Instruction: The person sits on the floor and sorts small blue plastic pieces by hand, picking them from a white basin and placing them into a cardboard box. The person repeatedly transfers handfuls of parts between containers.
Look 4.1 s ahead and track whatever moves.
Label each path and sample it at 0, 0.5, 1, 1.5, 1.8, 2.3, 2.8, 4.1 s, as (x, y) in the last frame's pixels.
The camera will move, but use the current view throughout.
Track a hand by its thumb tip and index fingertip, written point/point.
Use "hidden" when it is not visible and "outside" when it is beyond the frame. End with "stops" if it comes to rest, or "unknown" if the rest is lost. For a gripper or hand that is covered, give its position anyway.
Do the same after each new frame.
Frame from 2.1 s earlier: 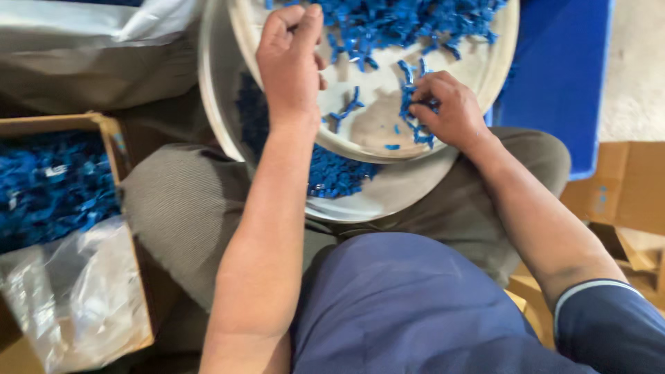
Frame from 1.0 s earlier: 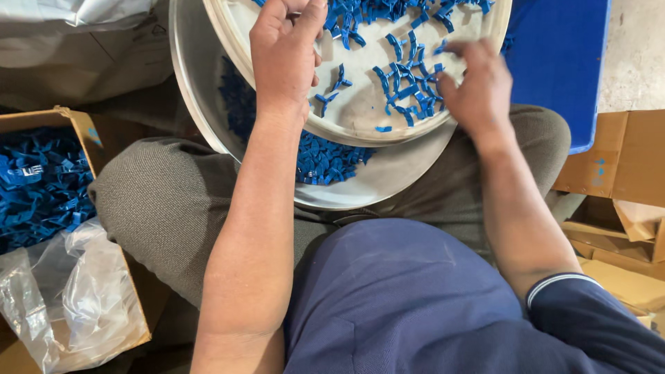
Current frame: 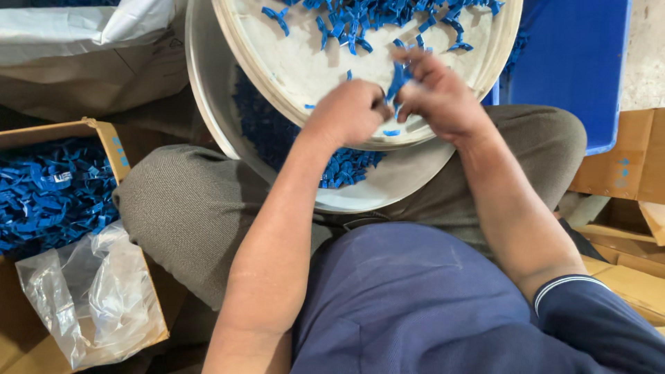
handful of blue plastic clips: hidden (321, 41) (310, 48) (321, 47) hidden hidden hidden hidden
left hand: (389, 115)/(376, 114) (311, 4)/(319, 4) (312, 10)/(299, 23) (323, 17)/(316, 19) (334, 21)/(328, 24) (329, 19)/(324, 28) (342, 27)/(337, 30) (364, 55)/(360, 75)
right hand: (403, 95)/(400, 69) (420, 93)/(414, 66) (388, 119)/(395, 111) (382, 93)/(378, 65) (398, 73)/(398, 56) (365, 109)/(368, 106) (363, 44)/(378, 53) (403, 90)/(416, 68)

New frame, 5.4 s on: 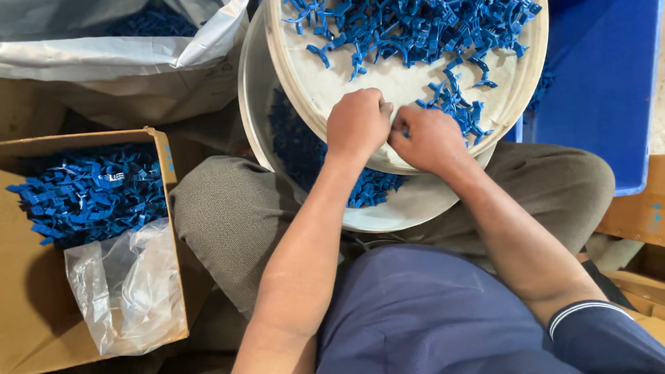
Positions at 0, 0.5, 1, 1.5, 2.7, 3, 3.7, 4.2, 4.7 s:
handful of blue plastic clips: hidden (338, 89) (348, 80) (355, 90) (359, 87) (357, 89) (351, 94) (346, 97) (322, 92)
left hand: (389, 103)/(378, 109) (343, 54)/(333, 44) (371, 68)/(366, 70) (381, 80)/(375, 88) (387, 78)/(379, 83) (399, 97)/(384, 117) (404, 133)/(394, 137) (349, 74)/(349, 55) (322, 55)/(320, 49)
right hand: (394, 134)/(401, 129) (379, 75)/(379, 42) (415, 100)/(418, 91) (400, 118)/(404, 110) (388, 129)/(398, 124) (396, 120)/(405, 117) (413, 120)/(426, 106) (418, 76)/(426, 35) (398, 129)/(394, 123)

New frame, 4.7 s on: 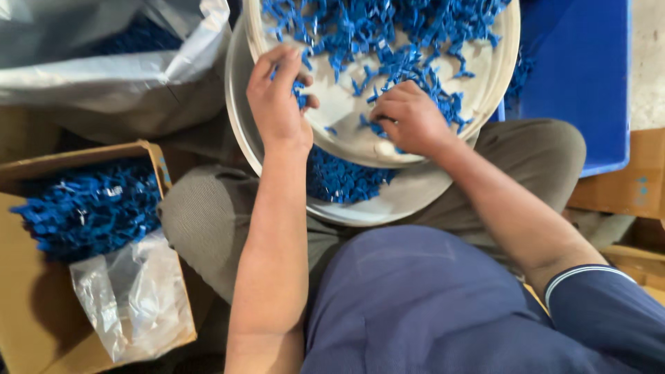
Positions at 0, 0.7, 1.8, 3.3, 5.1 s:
handful of blue plastic clips: (297, 93) (362, 113) (333, 81) (362, 86) hidden
left hand: (293, 56)/(292, 50) (380, 99)/(376, 109) (333, 37)/(337, 49) (372, 48)/(367, 66) unknown
right hand: (383, 124)/(378, 118) (393, 87)/(393, 75) (428, 77)/(431, 61) (424, 66)/(408, 68) (406, 80)/(408, 72)

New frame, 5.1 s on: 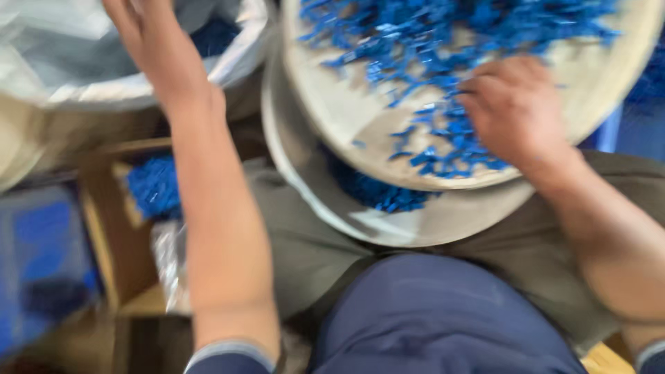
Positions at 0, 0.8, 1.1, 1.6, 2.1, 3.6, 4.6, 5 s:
handful of blue plastic clips: hidden hidden hidden hidden (444, 80) (390, 70) (418, 103) (400, 92)
blue Y-shaped plastic clip: hidden hidden hidden hidden hidden hidden (451, 84) (472, 81)
right hand: (466, 100)/(468, 91) (486, 79)/(484, 70) (472, 102)/(477, 92) (465, 113)/(470, 98) (480, 95)/(481, 58) (443, 98)/(444, 90) (468, 92)/(453, 86) (486, 88)/(476, 76)

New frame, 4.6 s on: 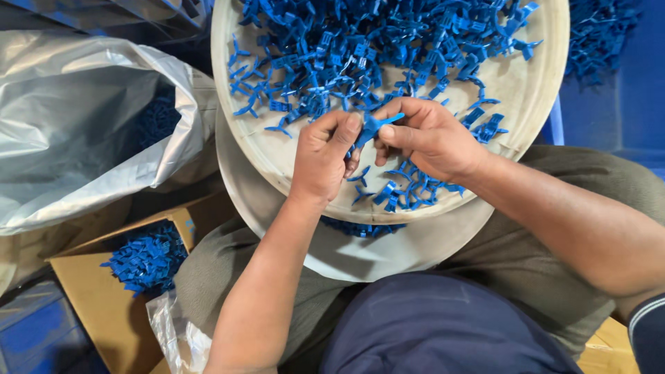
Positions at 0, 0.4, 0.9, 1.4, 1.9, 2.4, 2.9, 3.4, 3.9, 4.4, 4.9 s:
handful of blue plastic clips: (350, 149) (333, 141) (349, 141) (258, 125) (159, 107) hidden hidden hidden hidden hidden hidden
blue Y-shaped plastic clip: (373, 126) (389, 121) (381, 132) (374, 142) (444, 91) hidden hidden hidden hidden hidden hidden
handful of blue plastic clips: hidden hidden hidden hidden hidden hidden hidden (334, 95) (323, 114) (338, 134) (342, 121)
left hand: (355, 119)/(362, 137) (334, 106)/(342, 110) (382, 132)/(378, 146) (374, 123)/(360, 147) (138, 77)/(152, 89) (124, 147)/(119, 148) (379, 124)/(366, 93) (346, 95)/(344, 87) (342, 107)/(335, 103) (334, 96)/(344, 105) (361, 111)/(363, 116)
right hand: (388, 130)/(377, 127) (402, 125)/(391, 116) (379, 152)/(388, 142) (382, 138)/(383, 134) (451, 99)/(437, 91) (408, 171)/(399, 156) (413, 121)/(411, 112) (405, 110)/(395, 105) (385, 125)/(378, 118) (398, 113)/(394, 99) (408, 115)/(413, 111)

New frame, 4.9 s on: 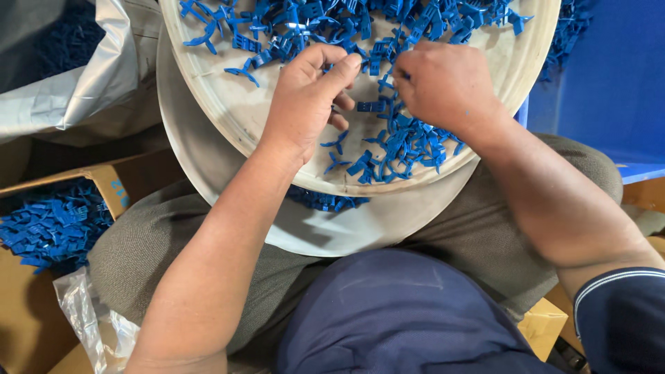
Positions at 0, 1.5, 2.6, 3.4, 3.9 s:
handful of blue plastic clips: (328, 71) (308, 76) hidden (233, 73) (238, 72)
left hand: (354, 61)/(352, 68) (299, 34)/(308, 36) (316, 27)/(310, 39) (221, 9)/(224, 27) (226, 11)/(226, 24)
right hand: (397, 78)/(401, 74) (422, 131)/(415, 115) (399, 90)/(384, 84) (340, 135)/(325, 94) (351, 118)/(350, 99)

